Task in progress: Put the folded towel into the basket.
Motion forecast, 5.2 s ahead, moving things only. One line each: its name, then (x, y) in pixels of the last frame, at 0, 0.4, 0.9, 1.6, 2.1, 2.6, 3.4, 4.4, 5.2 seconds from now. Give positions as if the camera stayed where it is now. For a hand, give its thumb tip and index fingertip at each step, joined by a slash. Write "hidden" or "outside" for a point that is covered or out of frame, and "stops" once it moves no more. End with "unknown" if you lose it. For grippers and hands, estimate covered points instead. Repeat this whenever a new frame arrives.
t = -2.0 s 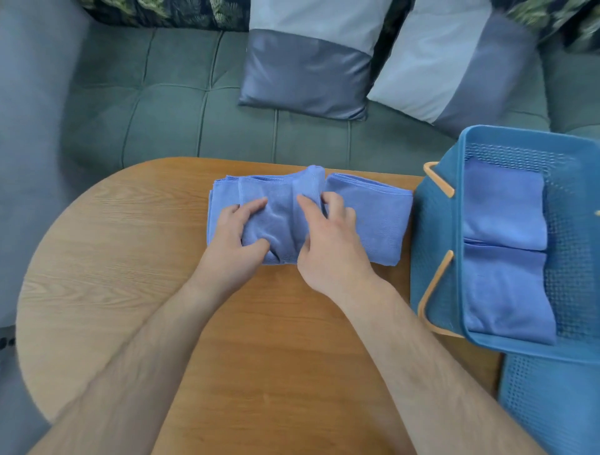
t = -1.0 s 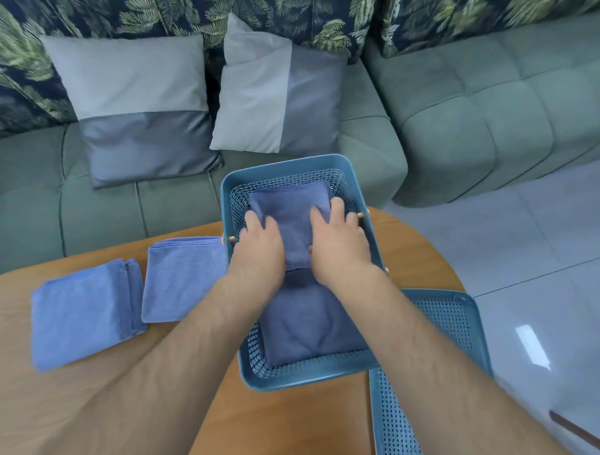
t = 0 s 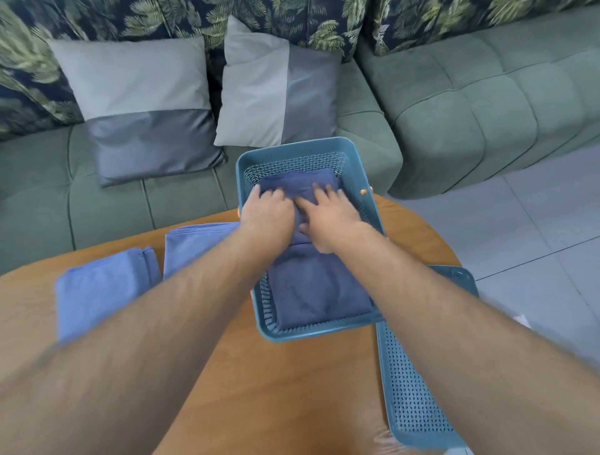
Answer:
folded blue towel: (194, 246) (194, 246) (206, 257) (176, 277) (273, 267) (317, 277) (315, 279) stops
folded blue towel: (103, 289) (103, 289) (103, 289) (103, 289) (103, 289) (103, 289) (103, 289) (117, 289) (104, 297)
left hand: (282, 219)/(283, 200) (182, 256)/(196, 258) (184, 284)/(175, 264) (148, 310)/(162, 264) (251, 311)/(246, 253) (285, 315)/(282, 291) (299, 280)/(296, 263) (90, 322)/(71, 305) (68, 331)/(59, 327)
right hand: (303, 226)/(298, 191) (191, 273)/(178, 240) (205, 283)/(219, 268) (188, 296)/(180, 254) (296, 279)/(290, 232) (340, 297)/(344, 260) (329, 292)/(318, 254) (110, 312)/(122, 288) (120, 308)/(124, 301)

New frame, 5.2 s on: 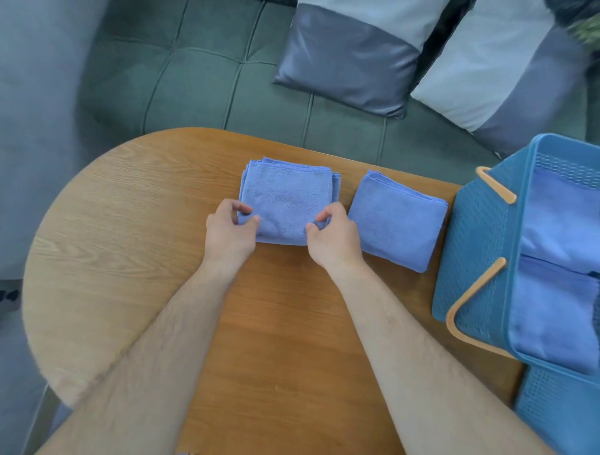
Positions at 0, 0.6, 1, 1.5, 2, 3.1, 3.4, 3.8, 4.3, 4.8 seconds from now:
folded blue towel: (288, 202) (385, 196) outside (576, 217) (543, 214) (570, 215) stops
folded blue towel: (397, 220) (397, 220) (397, 220) (397, 220) (397, 220) (397, 220) (379, 219) (377, 215) (535, 282) (527, 304)
left hand: (259, 218)/(254, 211) (365, 220)/(377, 173) outside (545, 223)/(560, 195) (527, 241)/(531, 193) (378, 236)/(369, 205) (370, 235)/(366, 207) (374, 235)/(389, 195) (563, 321)/(566, 260) (493, 339)/(516, 284)
right hand: (312, 223)/(318, 218) (412, 233)/(422, 178) outside outside (535, 226)/(549, 196) (405, 249)/(413, 237) (401, 249)/(408, 231) (419, 250)/(429, 194) outside (595, 328)/outside

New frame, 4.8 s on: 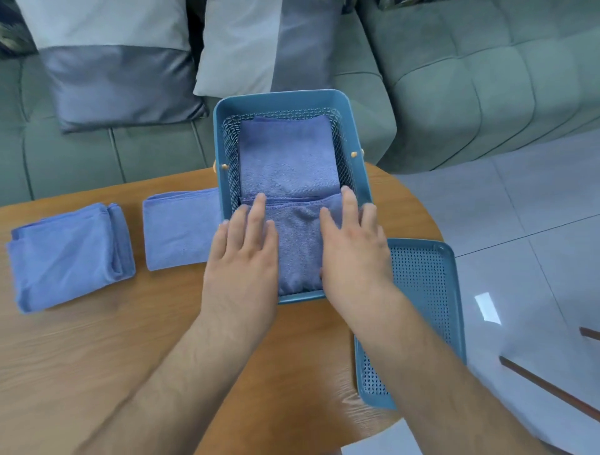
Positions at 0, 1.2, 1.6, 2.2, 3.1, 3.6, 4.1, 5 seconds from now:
folded blue towel: (67, 257) (67, 257) (67, 257) (69, 258) (44, 304) (178, 182) (287, 151) (289, 153)
left hand: (260, 293)/(257, 237) (164, 244)/(166, 230) (54, 275)/(50, 261) (29, 286)/(29, 279) outside/(20, 303) (161, 208)/(151, 174) (271, 176)/(256, 162) (263, 183)/(245, 163)
right hand: (329, 243)/(323, 199) (169, 242)/(159, 214) (59, 271)/(61, 247) (74, 266)/(96, 248) (78, 295)/(65, 271) (197, 200)/(204, 153) (316, 163)/(322, 140) (278, 159)/(282, 133)

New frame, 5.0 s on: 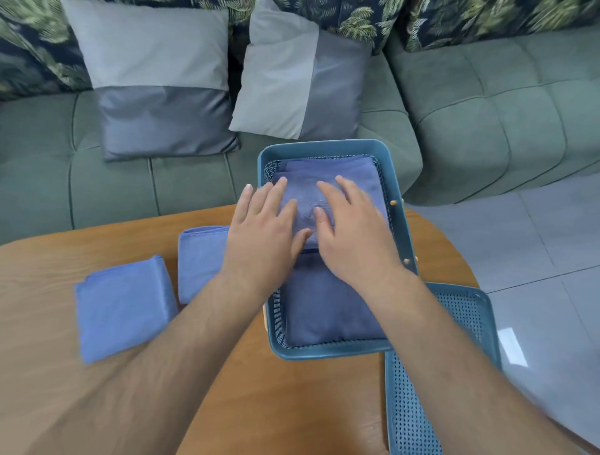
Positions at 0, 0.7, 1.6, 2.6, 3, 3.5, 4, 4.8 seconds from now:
folded blue towel: (202, 260) (217, 254) (236, 268) (334, 291) (331, 291) (344, 300) stops
folded blue towel: (125, 308) (125, 308) (125, 308) (125, 308) (125, 308) (125, 308) (124, 301) (158, 240)
left hand: (303, 229)/(285, 208) (210, 281)/(198, 253) (220, 292)/(215, 256) (322, 318)/(323, 254) (325, 326)/(320, 258) (172, 304)/(173, 274) (101, 336)/(82, 309) (129, 270)/(117, 226)
right hand: (320, 208)/(323, 182) (220, 282)/(226, 252) (258, 292)/(255, 235) (332, 325)/(342, 255) (331, 322)/(341, 252) (184, 309)/(171, 285) (123, 330)/(131, 290) (180, 259)/(177, 220)

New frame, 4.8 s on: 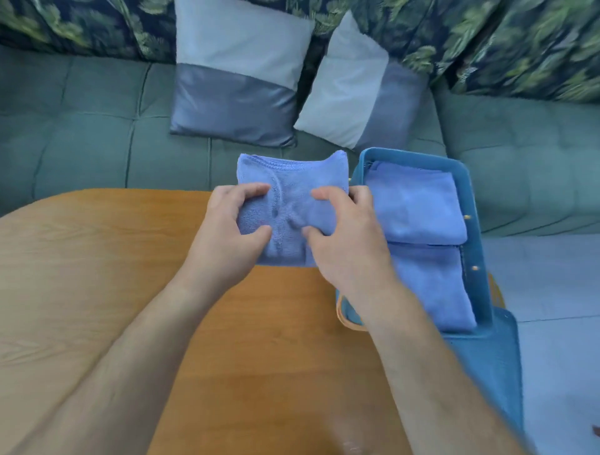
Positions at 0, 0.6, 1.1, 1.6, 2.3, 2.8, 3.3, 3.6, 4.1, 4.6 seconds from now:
folded blue towel: (292, 206) (418, 205) (403, 210) (415, 209) (415, 209) (415, 209) (415, 209) (415, 209) hidden hidden
blue perforated basket lid: (487, 371) (487, 371) (487, 371) (487, 371) (472, 370) (558, 367) outside outside (503, 218) (433, 234)
left hand: (264, 227)/(268, 186) (386, 213)/(388, 190) (397, 221)/(394, 190) (432, 223)/(430, 201) (457, 375)/(439, 338) (523, 347)/(507, 303) outside outside (470, 242)/(439, 201) (406, 246)/(375, 217)
right hand: (311, 226)/(314, 192) (441, 215)/(451, 196) (407, 215)/(409, 190) (483, 240)/(467, 211) (483, 384)/(511, 368) (582, 380)/outside outside outside (528, 244)/(526, 215) (446, 252)/(486, 221)

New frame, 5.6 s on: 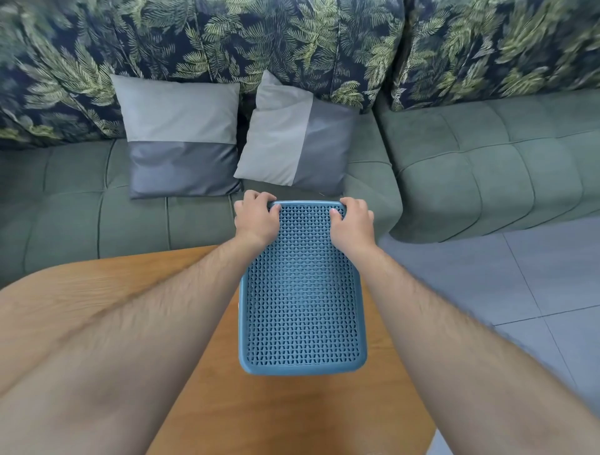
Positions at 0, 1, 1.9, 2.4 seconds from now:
blue perforated basket lid: (302, 286) (301, 287) (297, 296) (297, 298)
left hand: (276, 202)/(273, 200) (293, 215)/(288, 193) (302, 322)/(282, 288) (291, 346)/(284, 309)
right hand: (336, 207)/(343, 199) (327, 201)/(333, 195) (330, 308)/(349, 282) (317, 328)/(322, 297)

